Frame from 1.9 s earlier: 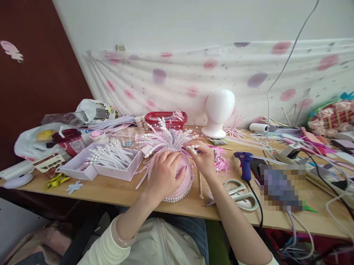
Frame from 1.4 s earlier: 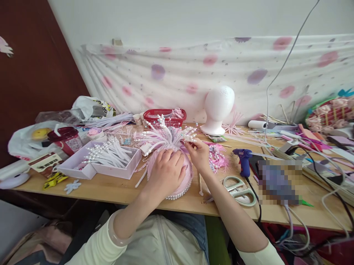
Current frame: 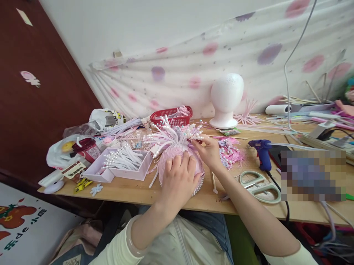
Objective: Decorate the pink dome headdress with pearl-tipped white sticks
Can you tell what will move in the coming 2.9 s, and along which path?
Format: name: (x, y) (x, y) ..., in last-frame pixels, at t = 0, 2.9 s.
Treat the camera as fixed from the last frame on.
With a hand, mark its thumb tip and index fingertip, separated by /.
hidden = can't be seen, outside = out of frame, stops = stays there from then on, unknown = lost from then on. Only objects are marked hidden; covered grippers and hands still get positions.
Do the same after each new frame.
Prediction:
blue hot glue gun: (263, 152) (241, 202)
bunch of pearl-tipped white sticks: (188, 135) (162, 179)
left hand: (199, 171)/(193, 158) (161, 176)/(164, 176)
right hand: (191, 140)/(188, 141) (226, 206)/(211, 206)

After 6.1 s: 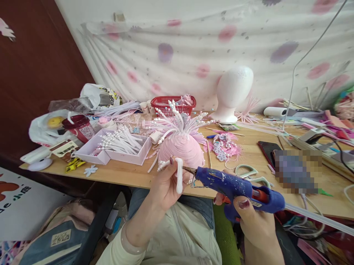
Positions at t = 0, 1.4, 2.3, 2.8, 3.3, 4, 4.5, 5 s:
blue hot glue gun: (238, 191) (233, 204) (260, 135) (260, 143) stops
bunch of pearl-tipped white sticks: (178, 168) (174, 163) (169, 157) (178, 151) (201, 152) (212, 124) (201, 126) (197, 124)
left hand: (181, 156)/(174, 165) (175, 151)/(171, 161) (170, 153)/(167, 158) (184, 148)/(178, 151) (198, 152)/(215, 155) (193, 143)/(192, 150) (188, 164)/(185, 169) (183, 163)/(177, 171)
right hand: (232, 194)/(219, 184) (228, 216)/(221, 214) (250, 135)/(250, 139) (256, 165)/(263, 169) (212, 162)/(197, 159) (221, 120)/(220, 125) (207, 123)/(206, 127) (202, 124)/(203, 128)

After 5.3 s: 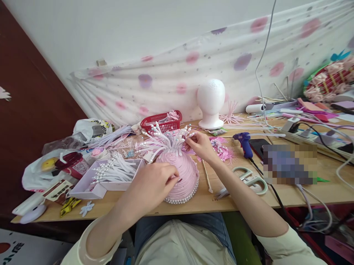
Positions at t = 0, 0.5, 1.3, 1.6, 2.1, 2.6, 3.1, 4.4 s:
thin wooden stick with white tip: (206, 175) (198, 176) (175, 180) (161, 158) (166, 152) (165, 150) (162, 154) (159, 151)
left hand: (176, 178)/(178, 183) (213, 173)/(217, 172) (175, 186)/(183, 177) (162, 159)/(170, 160) (168, 152)/(173, 157) (167, 149)/(170, 157) (163, 154)/(169, 159) (160, 150)/(169, 154)

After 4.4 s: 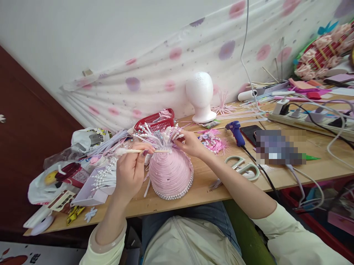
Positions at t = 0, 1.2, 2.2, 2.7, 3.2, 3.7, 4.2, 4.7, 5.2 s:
thin wooden stick with white tip: (143, 151) (142, 154) (146, 149) (154, 149) (148, 150) (138, 150) (139, 157) (143, 170) (140, 169)
left hand: (144, 150)/(154, 153) (144, 153)/(152, 154) (148, 148)/(155, 148) (156, 149)/(163, 151) (148, 149)/(156, 151) (135, 149)/(144, 148) (135, 156)/(142, 157) (137, 172)/(142, 170) (134, 171)/(140, 169)

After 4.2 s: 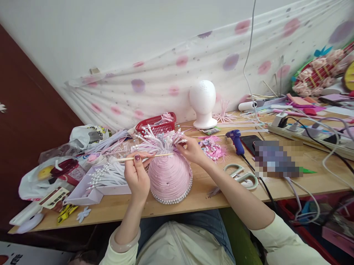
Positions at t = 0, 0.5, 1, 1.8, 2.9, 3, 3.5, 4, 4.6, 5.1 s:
thin wooden stick with white tip: (141, 158) (144, 171) (142, 170) (141, 170) (140, 163) (139, 163) (139, 159) (140, 159) (141, 158) (134, 159)
left hand: (138, 156)/(144, 158) (138, 173)/(143, 172) (135, 171)/(141, 170) (136, 168)/(142, 168) (129, 160)/(135, 163) (130, 159)/(135, 162) (129, 156)/(134, 160) (131, 154)/(134, 161) (129, 153)/(132, 161) (111, 144)/(123, 152)

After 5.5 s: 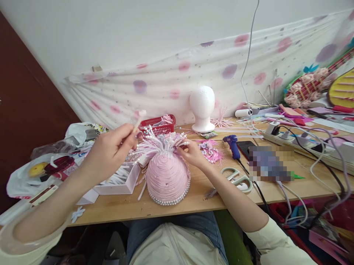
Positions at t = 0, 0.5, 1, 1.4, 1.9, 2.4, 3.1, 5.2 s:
thin wooden stick with white tip: (137, 127) (148, 177) (179, 172) (107, 150) hidden hidden (127, 160) (134, 160)
left hand: (139, 134)/(134, 144) (146, 176)/(147, 177) (167, 171)/(180, 169) (143, 152)/(156, 151) unknown
right hand: (177, 148)/(175, 149) (178, 148)/(175, 149) (178, 148)/(176, 149) (177, 148)/(175, 148) (177, 147)/(175, 149) (178, 145)/(177, 149) (189, 132)/(184, 141) (180, 140)/(176, 131)

